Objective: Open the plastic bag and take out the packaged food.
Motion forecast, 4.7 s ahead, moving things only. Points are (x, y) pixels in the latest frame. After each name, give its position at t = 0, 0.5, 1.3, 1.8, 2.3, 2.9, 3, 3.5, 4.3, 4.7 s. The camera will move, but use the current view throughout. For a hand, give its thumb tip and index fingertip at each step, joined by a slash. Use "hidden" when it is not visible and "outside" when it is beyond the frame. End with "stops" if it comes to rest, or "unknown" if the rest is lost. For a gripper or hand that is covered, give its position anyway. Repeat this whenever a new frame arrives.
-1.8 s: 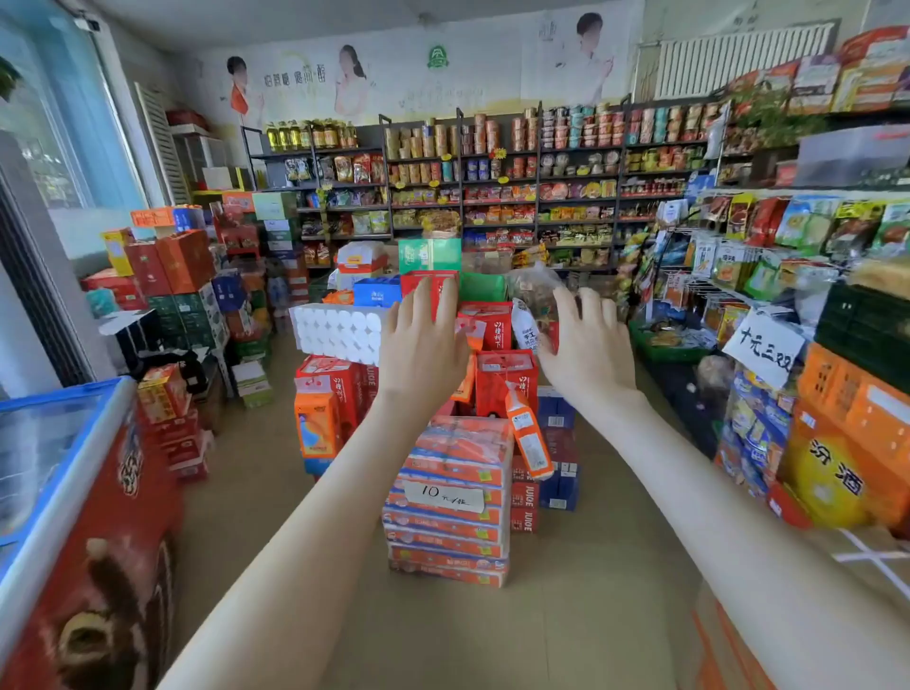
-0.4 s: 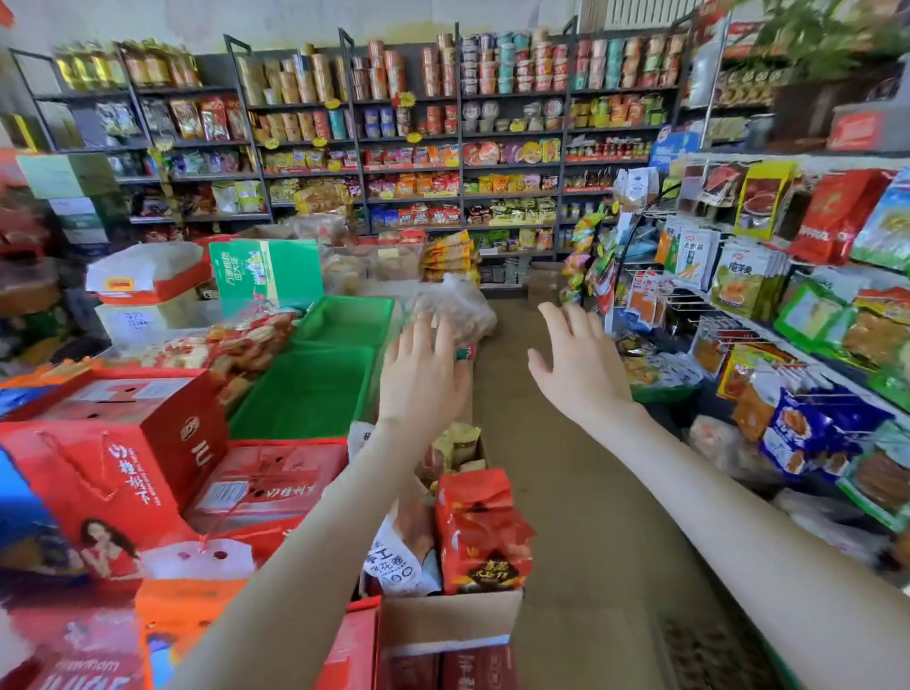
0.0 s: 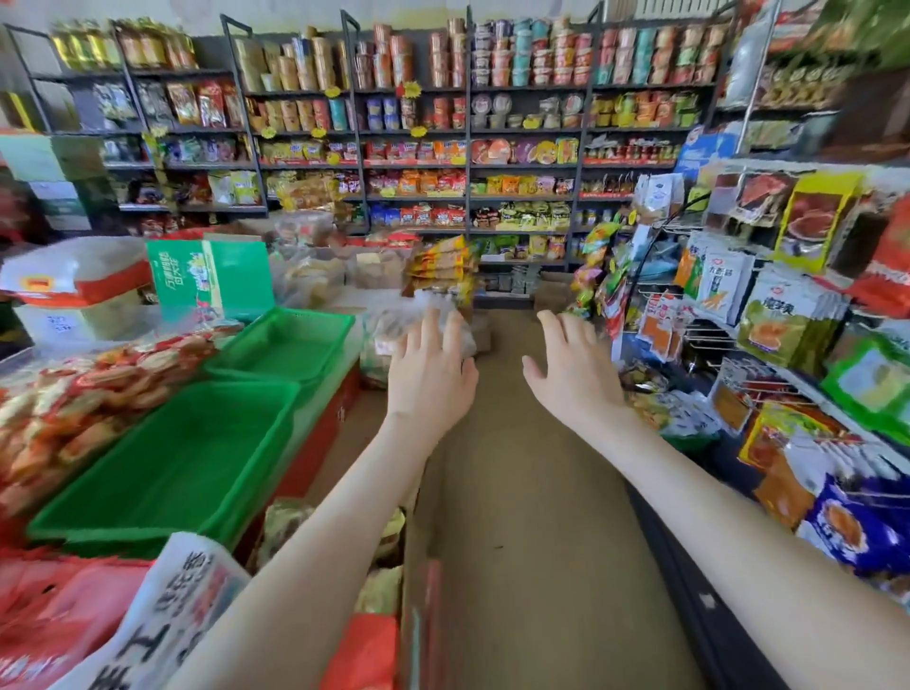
large clear plastic bag: (405, 336) (405, 336) (405, 336) (424, 336) (430, 318) (434, 319) (433, 318) (429, 324) (423, 335) (416, 336)
left hand: (460, 368)/(446, 320) (442, 290)/(430, 266) (425, 300)/(410, 287) (417, 312)/(411, 303) (438, 295)/(436, 285) (441, 300)/(432, 290) (441, 298)/(434, 290) (422, 311)/(400, 307) (392, 311)/(373, 305) (383, 315)/(370, 309)
right hand: (527, 351)/(543, 309) (476, 272)/(480, 248) (429, 282)/(419, 271) (419, 300)/(413, 303) (442, 297)/(425, 287) (455, 278)/(447, 274) (454, 279)/(443, 273) (433, 301)/(418, 296) (384, 296)/(367, 290) (383, 300)/(365, 296)

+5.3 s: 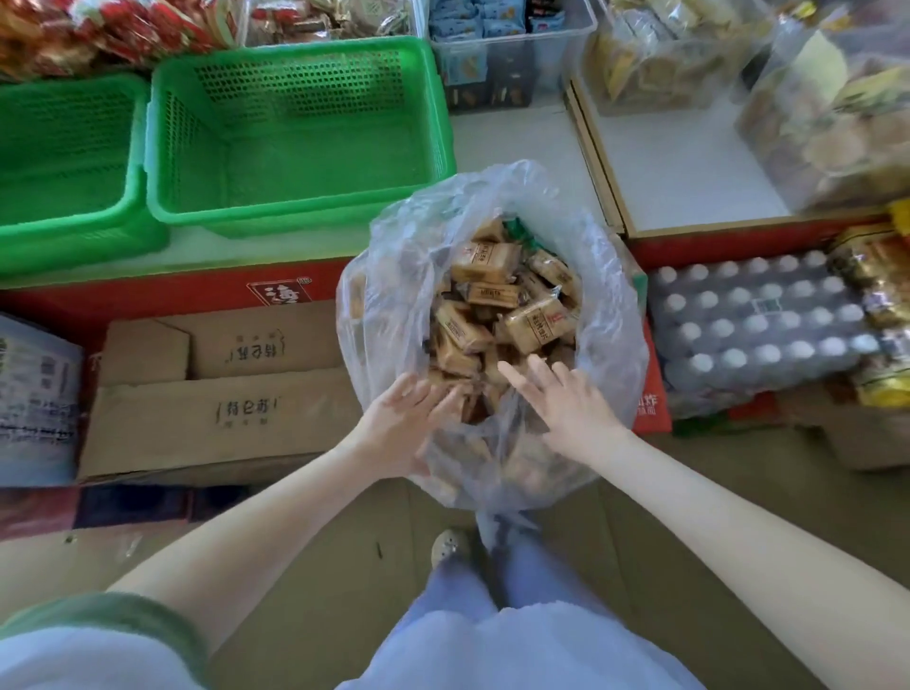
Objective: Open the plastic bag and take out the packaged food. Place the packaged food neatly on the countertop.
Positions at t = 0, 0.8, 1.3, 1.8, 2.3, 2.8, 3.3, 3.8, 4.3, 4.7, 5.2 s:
large clear plastic bag: (491, 339) (492, 328) (491, 308) (501, 300) (499, 314) (501, 305) (494, 308) (500, 315) (497, 330) (495, 350) (495, 350)
tan wrapped snack packet: (539, 323) (539, 323) (539, 323) (539, 323) (539, 323) (539, 323) (539, 323) (539, 323) (540, 319) (579, 149) (506, 145)
left hand: (427, 481)/(441, 385) (431, 397)/(433, 408) (414, 353)/(431, 362) (454, 333)/(467, 288) (439, 405)/(484, 353) (456, 432)/(506, 386) (454, 428)/(491, 368) (483, 387)/(490, 333) (491, 312)/(490, 268) (509, 150)/(491, 125) (467, 166)/(451, 123)
right hand: (543, 423)/(504, 354) (526, 402)/(487, 357) (532, 417)/(508, 377) (578, 297)/(534, 268) (525, 462)/(501, 404) (567, 430)/(513, 392) (547, 439)/(516, 380) (529, 359)/(523, 339) (579, 326)/(546, 286) (576, 165)/(591, 130) (497, 144)/(527, 135)

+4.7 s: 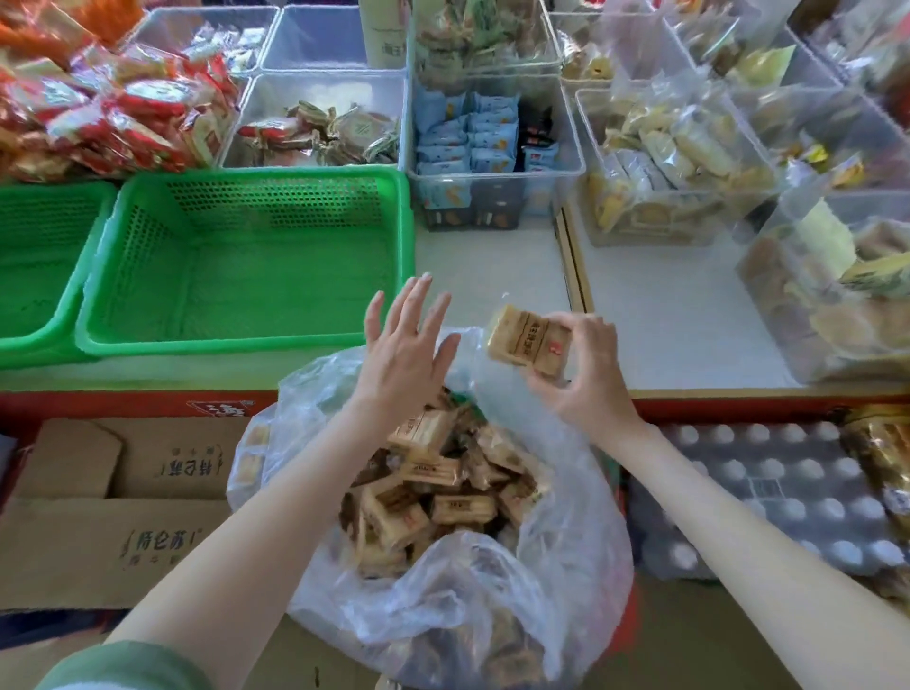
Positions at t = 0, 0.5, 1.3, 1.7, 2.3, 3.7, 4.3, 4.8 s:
tan wrapped snack packet: (529, 341) (483, 276) (431, 249) stops
tan wrapped snack packet: (422, 430) (422, 430) (398, 433) (403, 435) (478, 292) (429, 287) stops
tan wrapped snack packet: hidden hidden hidden hidden (424, 400) (423, 398) (476, 260) (473, 278)
left hand: (452, 331)/(439, 295) (424, 316)/(414, 267) (377, 364)/(388, 317) (387, 361)/(405, 326) (421, 322)/(405, 290) (407, 337)/(410, 297) (431, 302)/(413, 255) (418, 301)/(418, 257)
right hand: (521, 366)/(545, 322) (473, 276)/(507, 268) (393, 470)/(390, 429) (387, 456)/(397, 397) (464, 299)/(493, 284) (433, 420)/(421, 373) (484, 252)/(486, 236) (474, 298)/(474, 268)

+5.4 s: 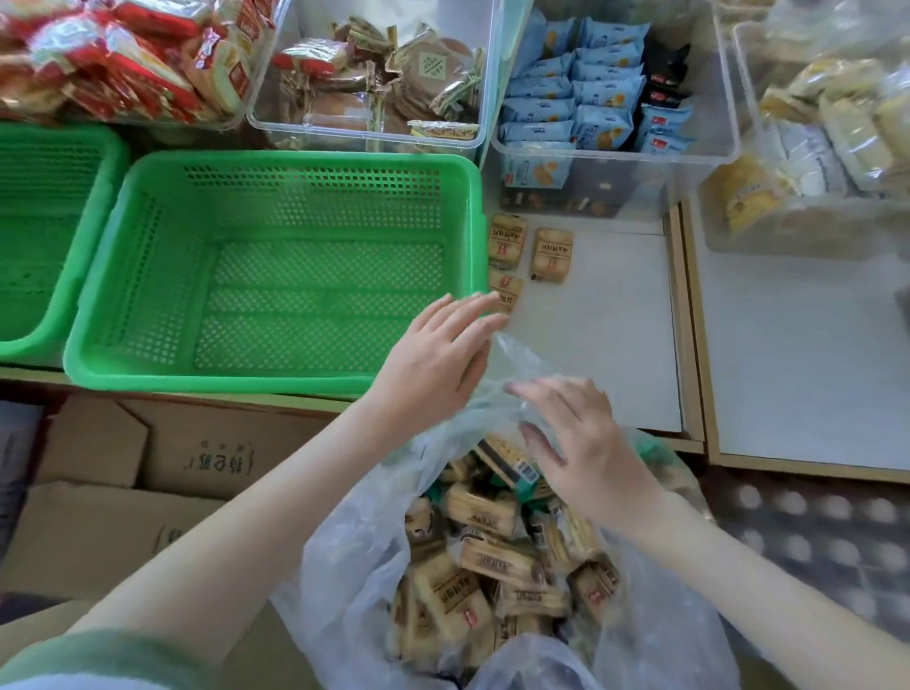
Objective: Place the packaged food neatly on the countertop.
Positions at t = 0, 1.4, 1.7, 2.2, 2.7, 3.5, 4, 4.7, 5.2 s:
tan wrapped snack packet: (483, 512) (582, 320) (543, 300) (539, 307) stops
tan wrapped snack packet: (498, 561) (498, 561) (498, 561) (498, 561) (481, 576) (591, 252) (583, 250) stops
tan wrapped snack packet: hidden (498, 539) (498, 539) (498, 539) (498, 539) (498, 539) (498, 539) (481, 530) (558, 449)
left hand: (488, 341)/(501, 315) (492, 375)/(489, 309) (490, 379)/(486, 315) (475, 445)/(493, 401) (463, 470)/(476, 407) (511, 334)/(505, 286) (503, 337)/(503, 313) (461, 486)/(486, 434) (465, 403)/(474, 353)
right hand: (526, 419)/(514, 383) (560, 335)/(600, 293) (523, 308)/(568, 276) (472, 558)/(478, 503) (494, 595)/(463, 526) (575, 251)/(613, 248) (562, 375)/(577, 318) (496, 558)/(471, 498) (530, 460)/(582, 399)

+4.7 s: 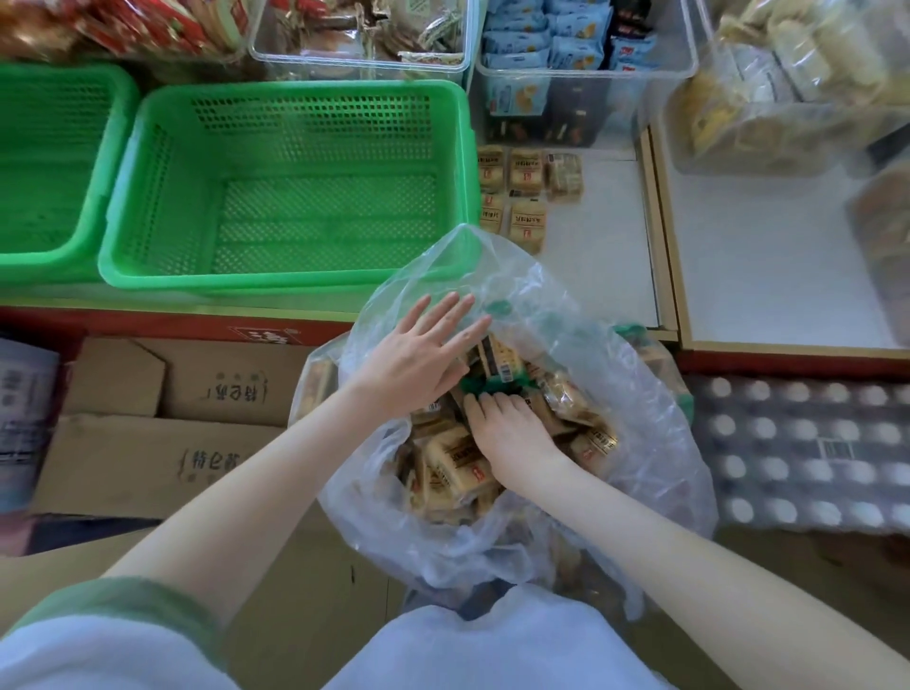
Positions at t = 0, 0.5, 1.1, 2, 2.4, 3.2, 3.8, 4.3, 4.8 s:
tan wrapped snack packet: (483, 405) (546, 284) (564, 222) (563, 230) stops
tan wrapped snack packet: (459, 461) (459, 461) (459, 461) (445, 432) (596, 228) (570, 206) stops
tan wrapped snack packet: hidden hidden hidden hidden hidden hidden (420, 404) (400, 406) (414, 405)
left hand: (464, 361)/(484, 313) (465, 276)/(470, 238) (488, 261)/(481, 220) (445, 347)/(459, 311) (496, 257)/(491, 211) (497, 262)/(489, 226) (473, 345)/(492, 306) (394, 370)/(398, 335) (398, 352)/(391, 347)
right hand: (498, 430)/(474, 380) (524, 295)/(565, 242) (560, 210)/(587, 212) (445, 453)/(434, 390) (571, 246)/(620, 194) (562, 213)/(577, 201) (474, 449)/(468, 396) (423, 430)/(418, 397) (416, 422)/(429, 388)

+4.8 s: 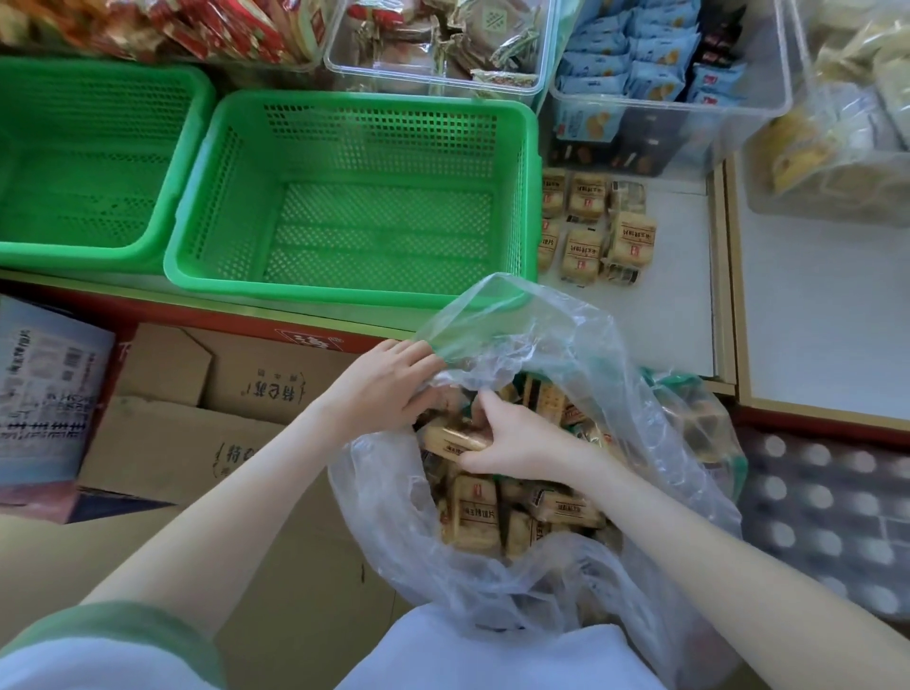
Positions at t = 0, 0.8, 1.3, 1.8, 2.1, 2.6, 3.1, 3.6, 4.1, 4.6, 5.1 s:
large clear plastic bag: (529, 477) (524, 436) (535, 476) (528, 475) (513, 488) (533, 449) (516, 428) (517, 419) (526, 450) (525, 495) (535, 497)
tan wrapped snack packet: (454, 440) (573, 238) stops
tan wrapped snack packet: hidden hidden hidden (433, 404) (449, 374) (617, 246) (553, 225) (539, 235) stops
left hand: (443, 384)/(435, 374) (471, 308)/(515, 258) (493, 372)/(520, 340) (414, 463)/(411, 392) (436, 394)/(429, 352) (517, 279)/(496, 234) (502, 303)/(467, 285) (499, 305)/(478, 265) (498, 311)/(480, 263) (504, 583)/(490, 528) (456, 594)/(468, 580)
right hand: (455, 461)/(471, 424) (553, 240)/(592, 232) (553, 366)/(558, 322) (453, 427)/(435, 386) (451, 395)/(457, 354) (607, 259)/(612, 247) (571, 224)/(583, 197) (568, 278)/(552, 227) (578, 278)/(592, 218) (527, 550)/(539, 461) (576, 629)/(578, 577)

